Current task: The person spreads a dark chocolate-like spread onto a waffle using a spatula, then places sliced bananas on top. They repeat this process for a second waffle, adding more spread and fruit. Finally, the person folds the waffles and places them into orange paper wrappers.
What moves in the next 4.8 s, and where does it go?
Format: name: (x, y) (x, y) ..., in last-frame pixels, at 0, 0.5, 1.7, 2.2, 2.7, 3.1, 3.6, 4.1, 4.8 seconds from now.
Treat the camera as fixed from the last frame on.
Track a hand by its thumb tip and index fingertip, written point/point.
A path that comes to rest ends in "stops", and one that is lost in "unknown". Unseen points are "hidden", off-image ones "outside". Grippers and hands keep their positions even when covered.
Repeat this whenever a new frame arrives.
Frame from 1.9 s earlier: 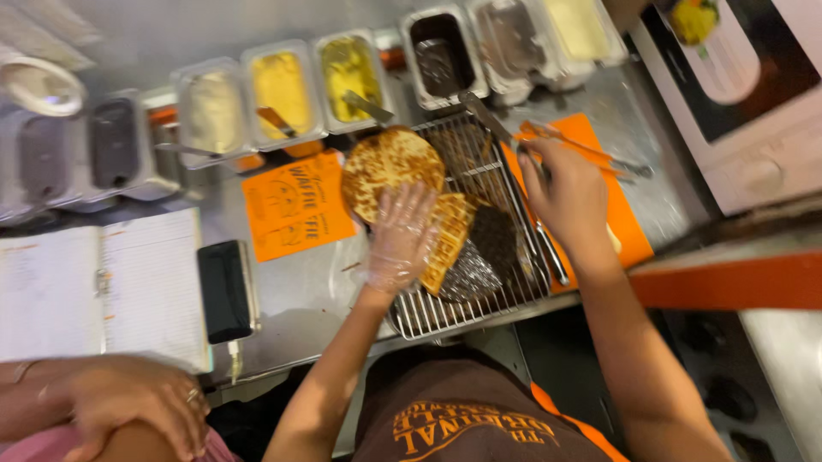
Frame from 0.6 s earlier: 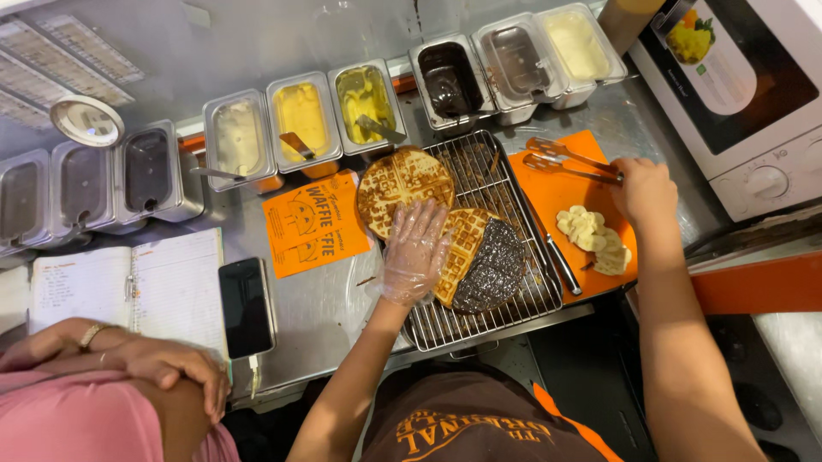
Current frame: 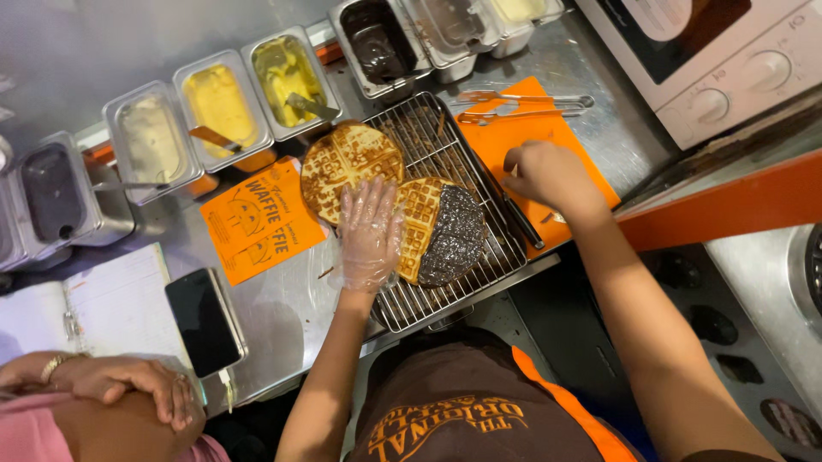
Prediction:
black-handled knife: (509, 208) (528, 210) (587, 252) (580, 252) (521, 246) (510, 230) (512, 225) (512, 228) (515, 198)
small clump of banana slices: hidden hidden hidden (531, 170) (457, 194) stops
left hand: (399, 217)/(392, 186) (395, 210)/(394, 181) (543, 195)/(556, 191) (529, 175)/(542, 169) (451, 191)/(448, 188) (455, 174)/(449, 185) (456, 149)/(464, 155) (440, 129)/(453, 130) (465, 139)/(437, 110)
right hand: (510, 176)/(512, 165) (540, 237)/(544, 223) (588, 298)/(586, 288) (587, 298)/(582, 286) (547, 286)/(542, 270) (528, 260)/(528, 243) (530, 258)/(532, 241) (533, 259)/(535, 241) (459, 265)/(489, 235)

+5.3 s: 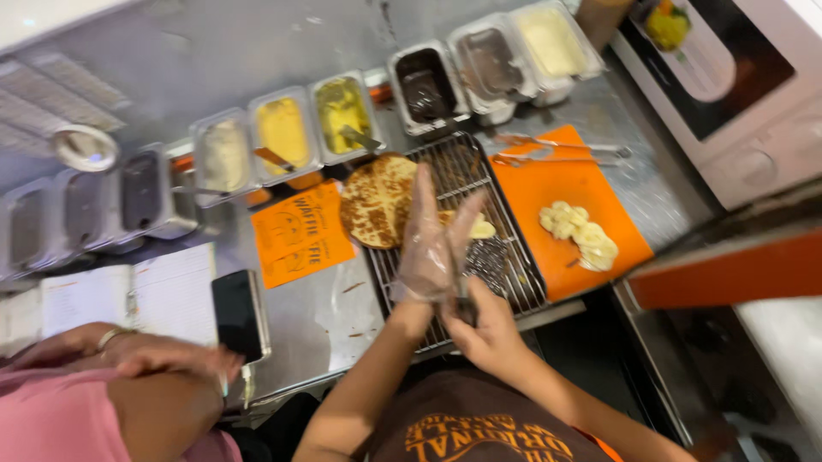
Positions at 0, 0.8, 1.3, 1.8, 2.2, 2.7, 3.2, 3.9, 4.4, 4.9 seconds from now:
black-handled knife: (460, 280) (601, 332) (596, 336) (603, 346) (610, 338) (607, 340) (605, 343) (601, 354) (616, 351) (546, 337)
banana slice: hidden hidden (535, 245) (518, 266) stops
banana slice: hidden hidden hidden hidden hidden (606, 245) (483, 277) (482, 278) (482, 278) hidden
left hand: (474, 213)/(427, 169) (588, 252)/(608, 249) (532, 244)/(525, 242) (517, 246)/(518, 250) (606, 269)/(621, 267) (606, 246)/(607, 243) (484, 269)/(478, 265) (590, 286)/(597, 292) (592, 268)/(594, 265) (495, 275)/(495, 280)
right hand: (449, 317)/(448, 303) (596, 367)/(588, 357) (592, 374)/(586, 365) (601, 383)/(593, 370) (604, 373)/(598, 355) (601, 378)/(598, 357) (603, 381)/(596, 362) (601, 390)/(596, 372) (613, 394)/(610, 371) (559, 377)/(555, 356)

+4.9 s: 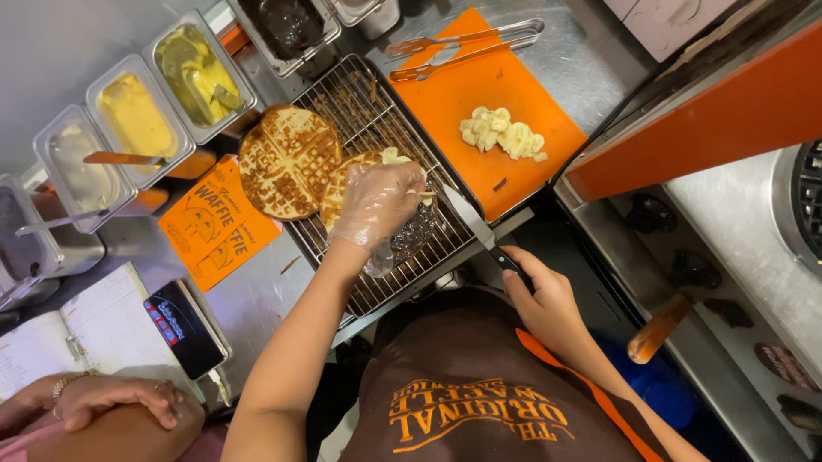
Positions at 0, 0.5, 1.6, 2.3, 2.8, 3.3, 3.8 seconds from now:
black-handled knife: (485, 237) (479, 230) (498, 240) (546, 209) (552, 225) (538, 229) (474, 254)
handful of banana slices: hidden hidden (533, 140) (535, 145) (540, 140) (444, 187) (420, 208)
left hand: (416, 189)/(418, 194) (416, 181)/(416, 181) (418, 198)/(418, 196) (525, 129)/(528, 124) (526, 143)/(529, 129) (432, 186)/(428, 179) (412, 206)/(424, 200)
right hand: (504, 274)/(498, 254) (494, 265)/(492, 240) (516, 275)/(516, 249) (550, 240)/(548, 224) (557, 259)/(559, 240) (550, 273)/(545, 249) (500, 287)/(495, 260)

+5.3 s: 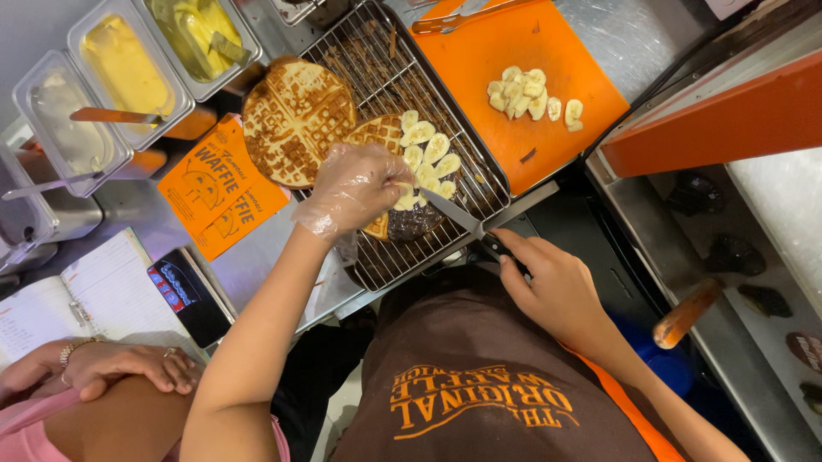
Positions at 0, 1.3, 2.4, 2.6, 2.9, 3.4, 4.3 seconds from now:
black-handled knife: (471, 227) (457, 229) (569, 188) (566, 180) (579, 198) (571, 182) (556, 183)
handful of banana slices: (407, 195) (380, 215) (409, 200) stops
left hand: (402, 190)/(409, 186) (367, 215)/(365, 204) (476, 130)/(477, 125) (533, 121)/(548, 113) (530, 130)/(547, 108) (534, 121)/(546, 121) (403, 115)/(412, 101)
right hand: (503, 263)/(494, 232) (490, 255)/(475, 225) (577, 224)/(569, 204) (575, 219)/(569, 197) (585, 236)/(576, 215) (576, 217)/(571, 194) (563, 227)/(562, 199)

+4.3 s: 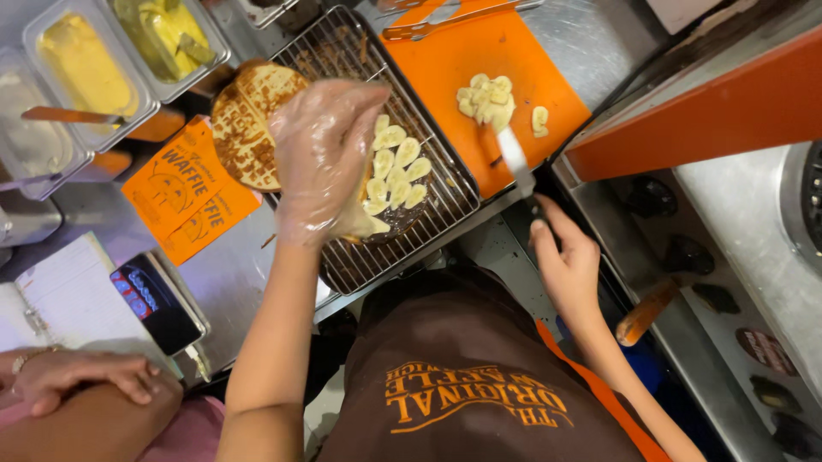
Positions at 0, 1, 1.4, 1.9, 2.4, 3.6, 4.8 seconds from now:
black-handled knife: (525, 182) (457, 245) (545, 213) (550, 188) (498, 247) (552, 183) (530, 209)
banana slice: (539, 118) (539, 118) (539, 118) (548, 121) (446, 186) (419, 192) (419, 192)
left hand: (374, 111)/(383, 97) (372, 222)/(389, 211) (381, 214)/(390, 211) (512, 129)/(558, 110) (457, 190)/(461, 180) (402, 172)/(403, 162) (387, 232)/(405, 214)
right hand: (533, 225)/(531, 198) (491, 274)/(479, 248) (552, 248)/(546, 227) (549, 224)/(554, 201) (522, 282)/(517, 252) (551, 223)/(552, 194) (549, 240)/(541, 216)

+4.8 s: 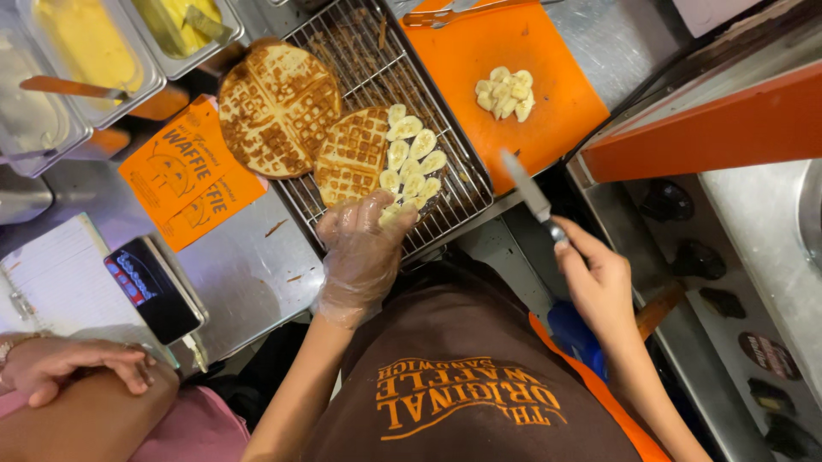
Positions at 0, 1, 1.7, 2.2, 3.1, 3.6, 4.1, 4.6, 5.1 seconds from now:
black-handled knife: (542, 212) (545, 157) (551, 174) (540, 161) (533, 189) (493, 209) (504, 204) (521, 172) (488, 153)
chocolate-spread waffle: (379, 166) (379, 166) (379, 166) (379, 166) (379, 166) (379, 162) (409, 158) (405, 159) (395, 148)
left hand: (396, 229)/(416, 212) (385, 220)/(400, 197) (365, 211)/(378, 193) (334, 205)/(346, 186) (329, 198)/(307, 183) (351, 180)/(325, 170) (430, 190)/(409, 151) (451, 214)/(419, 156) (421, 197)/(415, 132)
right hand: (560, 245)/(552, 219) (554, 191)/(551, 165) (559, 209)/(559, 186) (550, 195)/(548, 171) (545, 228)/(546, 200) (514, 243)/(510, 215) (522, 237)/(521, 209) (536, 206)/(539, 179) (511, 184)/(514, 159)

